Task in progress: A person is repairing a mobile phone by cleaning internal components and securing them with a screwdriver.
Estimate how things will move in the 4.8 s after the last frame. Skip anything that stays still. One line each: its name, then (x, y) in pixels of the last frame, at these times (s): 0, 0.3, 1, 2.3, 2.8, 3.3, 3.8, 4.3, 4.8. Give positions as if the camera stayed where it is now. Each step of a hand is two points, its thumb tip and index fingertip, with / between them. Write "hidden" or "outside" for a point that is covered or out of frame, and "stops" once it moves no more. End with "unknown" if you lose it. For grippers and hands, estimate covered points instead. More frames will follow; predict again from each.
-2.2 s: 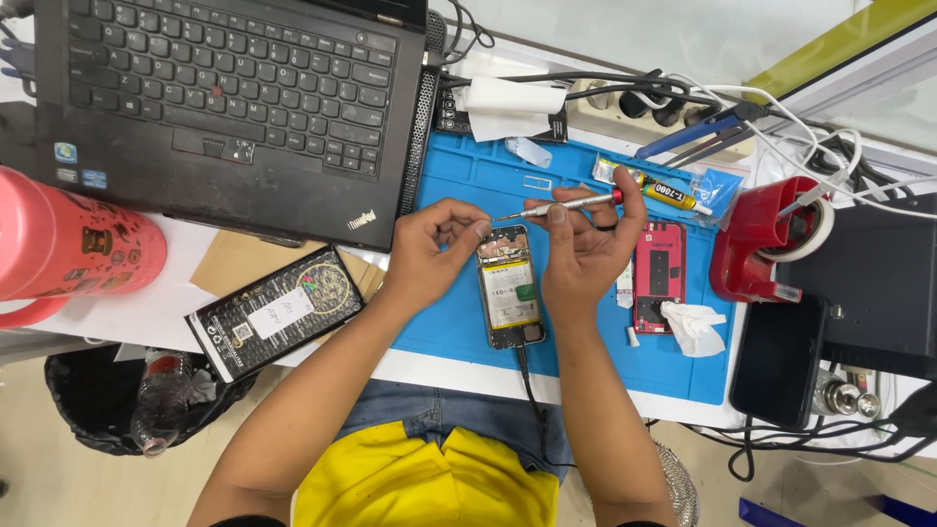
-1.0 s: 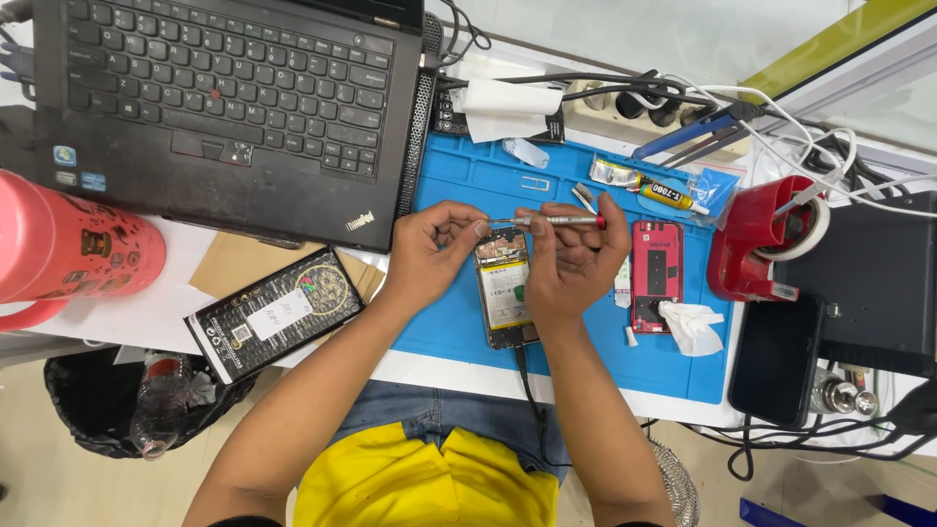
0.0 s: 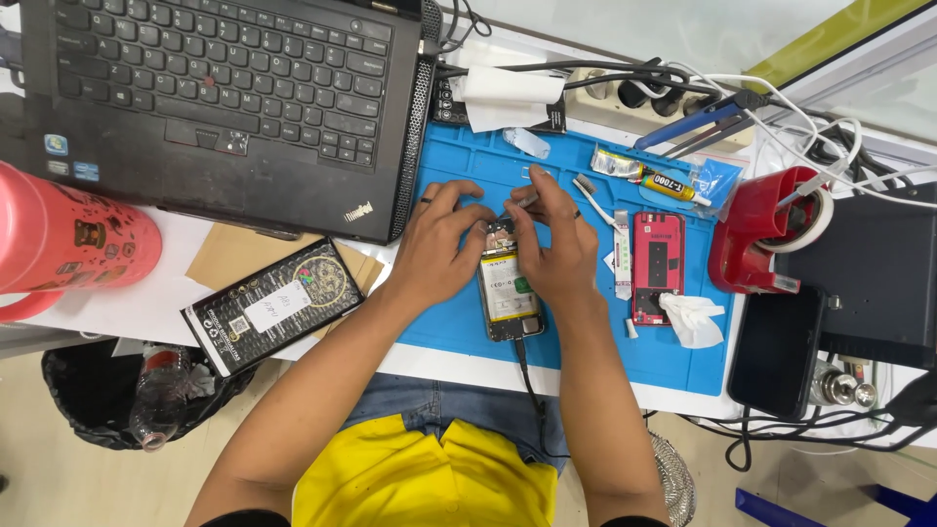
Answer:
silver screwdriver with red cap: (523, 205) (520, 208) hidden hidden hidden (598, 140) (553, 173) (550, 176) (590, 143)
right hand: (519, 207)/(538, 168) (514, 209)/(527, 171) (506, 213)/(511, 175) (504, 211)/(507, 171) (490, 209)/(502, 175) (497, 213)/(496, 179) (486, 212)/(495, 176) (494, 208)/(498, 176) (587, 150)/(649, 106)

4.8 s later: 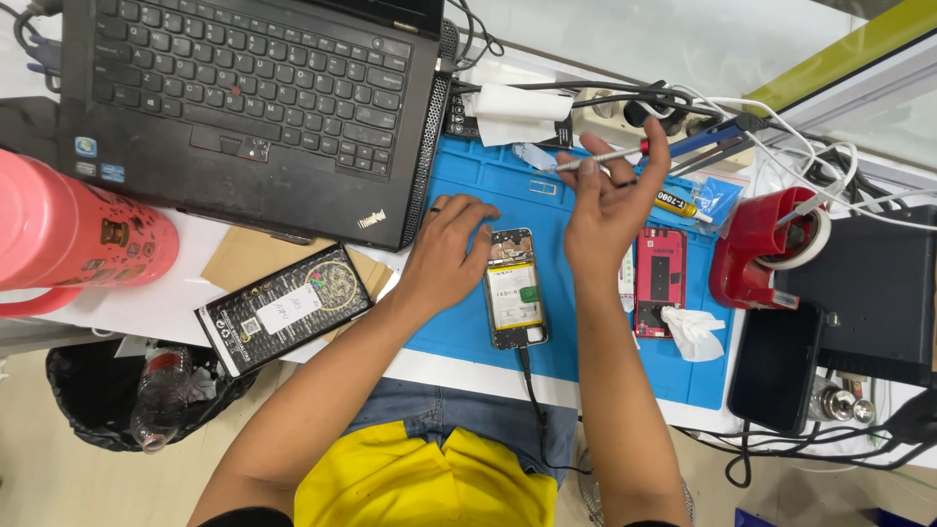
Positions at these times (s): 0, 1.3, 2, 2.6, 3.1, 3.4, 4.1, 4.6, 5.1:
silver screwdriver with red cap: (597, 158) (551, 187) (551, 190) (554, 195) (562, 198) (560, 200) (555, 202) (553, 202) (539, 207)
right hand: (594, 165)/(655, 124) (551, 184)/(596, 143) (548, 185)/(594, 147) (550, 191)/(600, 156) (558, 195)/(616, 158) (555, 199)/(613, 162) (546, 206)/(599, 164) (544, 204)/(597, 162) (539, 213)/(575, 166)

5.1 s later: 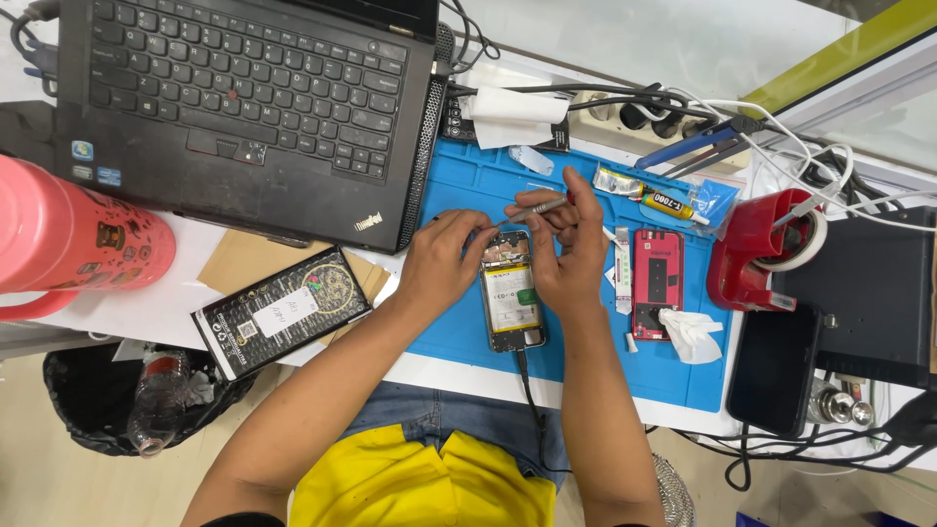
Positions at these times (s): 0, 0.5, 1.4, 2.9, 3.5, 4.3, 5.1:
silver screwdriver with red cap: (536, 211) (542, 209) (547, 211) (549, 217) (522, 220) (513, 221) hidden
left hand: (490, 229)/(491, 228) (490, 229)/(490, 227) (489, 230)/(491, 228) (486, 230)/(490, 226) (480, 246)/(493, 245) (465, 233)/(489, 222) (465, 227)/(486, 208)
right hand: (536, 216)/(571, 170) (543, 216)/(587, 171) (538, 217)/(589, 171) (537, 218)/(595, 182) (514, 224)/(530, 182) (512, 228)/(515, 183) (501, 224)/(517, 189)

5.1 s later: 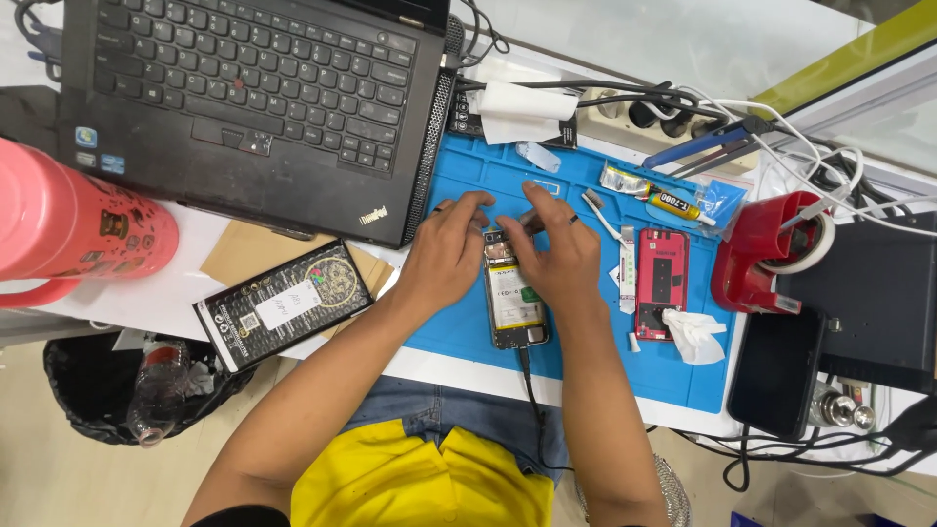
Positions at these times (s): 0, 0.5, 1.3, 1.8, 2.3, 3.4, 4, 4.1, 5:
silver screwdriver with red cap: hidden hidden hidden (534, 172) (537, 155) (560, 193) (563, 199) stops
left hand: (471, 222)/(493, 203) (473, 223)/(492, 204) (473, 222)/(495, 203) (474, 218)/(491, 190) (466, 209)/(480, 176) (494, 215)/(498, 216) (494, 223)/(503, 218) (493, 225)/(503, 221) (496, 226)/(501, 225)
right hand: (508, 220)/(525, 184) (509, 219)/(520, 184) (515, 218)/(522, 180) (535, 177)/(571, 135) (540, 162)/(572, 117) (564, 194)/(609, 157) (560, 204)/(617, 158) stops

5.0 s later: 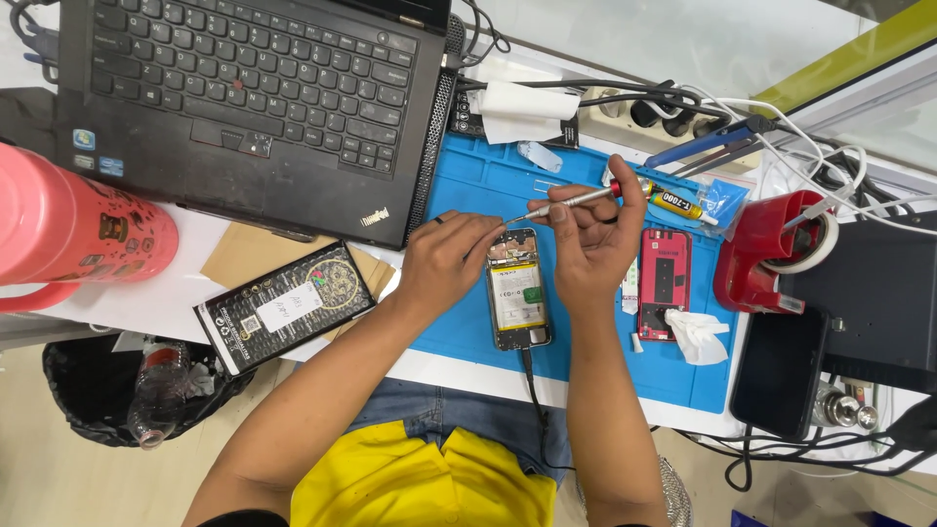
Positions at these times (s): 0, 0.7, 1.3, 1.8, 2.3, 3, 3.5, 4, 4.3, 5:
silver screwdriver with red cap: (565, 203) (521, 218) (512, 222) hidden hidden hidden hidden hidden hidden (632, 280)
left hand: (498, 228)/(504, 227) (479, 245)/(487, 242) (474, 244)/(480, 244) (470, 232)/(483, 229) (468, 229)/(489, 217) (467, 229)/(489, 211) (472, 227)/(493, 213) (474, 231)/(495, 219) stops
right hand: (561, 207)/(619, 160) (520, 228)/(539, 179) (509, 230)/(517, 185) (492, 229)/(499, 193) (492, 231)/(506, 200) (498, 227)/(499, 190) (495, 230)/(502, 195) (575, 248)/(599, 199) (572, 262)/(585, 227) (529, 312)/(559, 293)

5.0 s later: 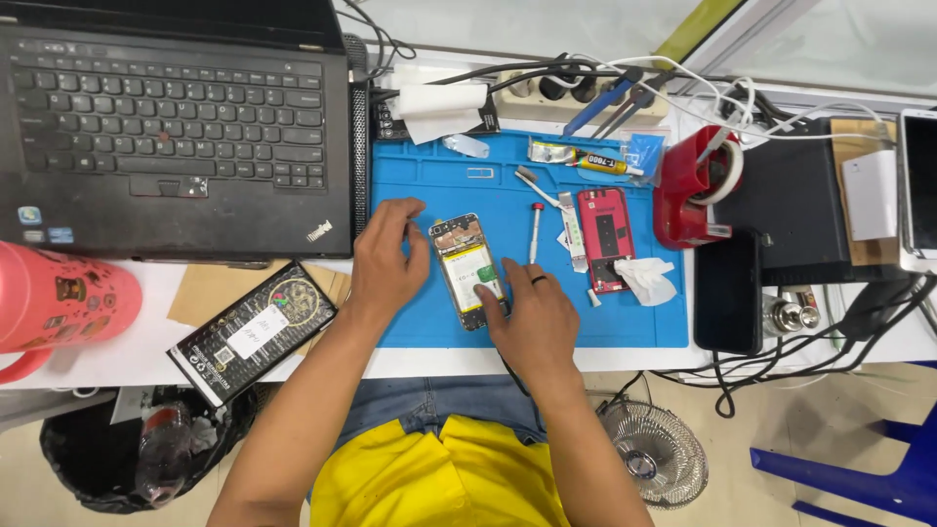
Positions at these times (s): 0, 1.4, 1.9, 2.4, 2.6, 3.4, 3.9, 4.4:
opened smartphone with exposed battery: (470, 271) (481, 244) (495, 228) (500, 223) (473, 216) (445, 246) (443, 259) (443, 257)
left hand: (407, 223)/(425, 208) (411, 214)/(420, 200) (481, 219)/(474, 227) (472, 228)/(481, 205) (464, 229)/(492, 204) (425, 212)/(447, 217) (436, 229)/(442, 240) (439, 225)/(439, 233)
right hand: (481, 287)/(506, 264) (482, 257)/(491, 236) (500, 250)/(501, 235) (509, 245)/(513, 230) (480, 239)/(478, 223) (451, 267)/(451, 262) (466, 251)/(453, 252) (472, 248)/(460, 248)

